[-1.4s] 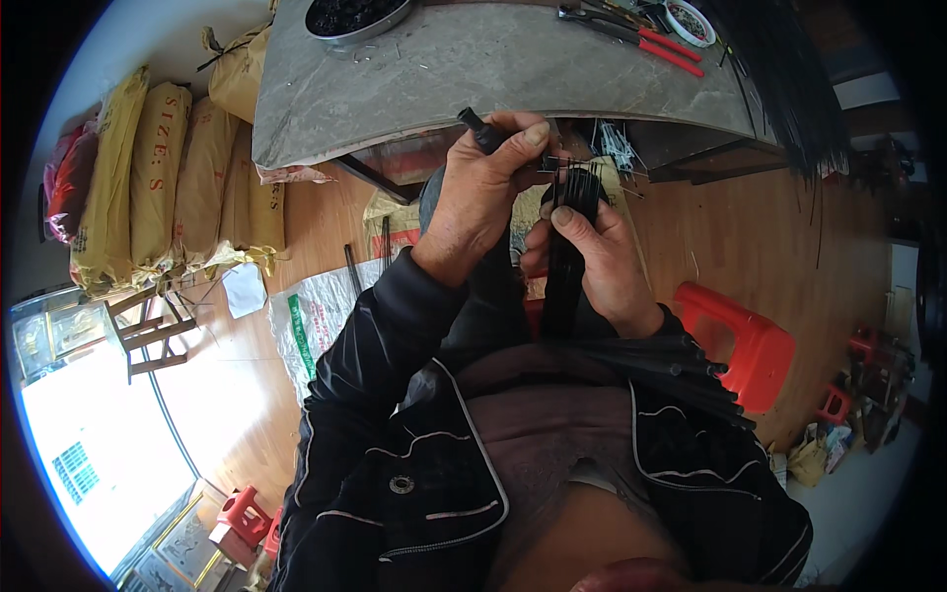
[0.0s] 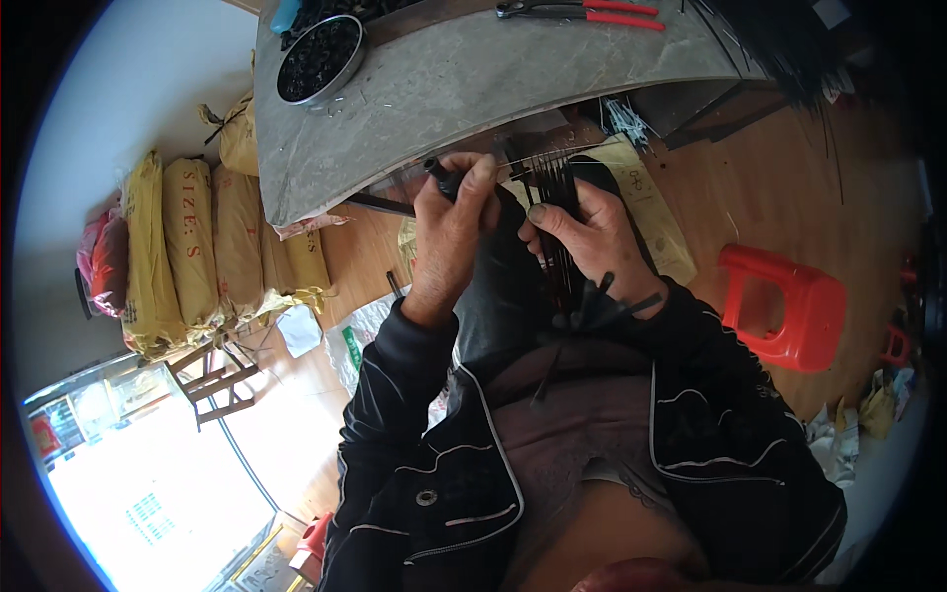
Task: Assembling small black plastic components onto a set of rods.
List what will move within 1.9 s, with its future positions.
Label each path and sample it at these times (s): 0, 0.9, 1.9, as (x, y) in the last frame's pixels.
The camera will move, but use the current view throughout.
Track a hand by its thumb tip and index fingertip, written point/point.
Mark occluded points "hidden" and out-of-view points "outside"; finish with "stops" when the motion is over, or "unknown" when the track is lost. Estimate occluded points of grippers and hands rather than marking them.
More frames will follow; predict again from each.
black plastic tubular component: (442, 178) (455, 198) (415, 208)
left hand: (489, 163)/(495, 166) (509, 196)/(509, 173) (451, 172)/(477, 167)
right hand: (535, 207)/(527, 203) (529, 221)/(522, 233) (519, 227)/(511, 191)

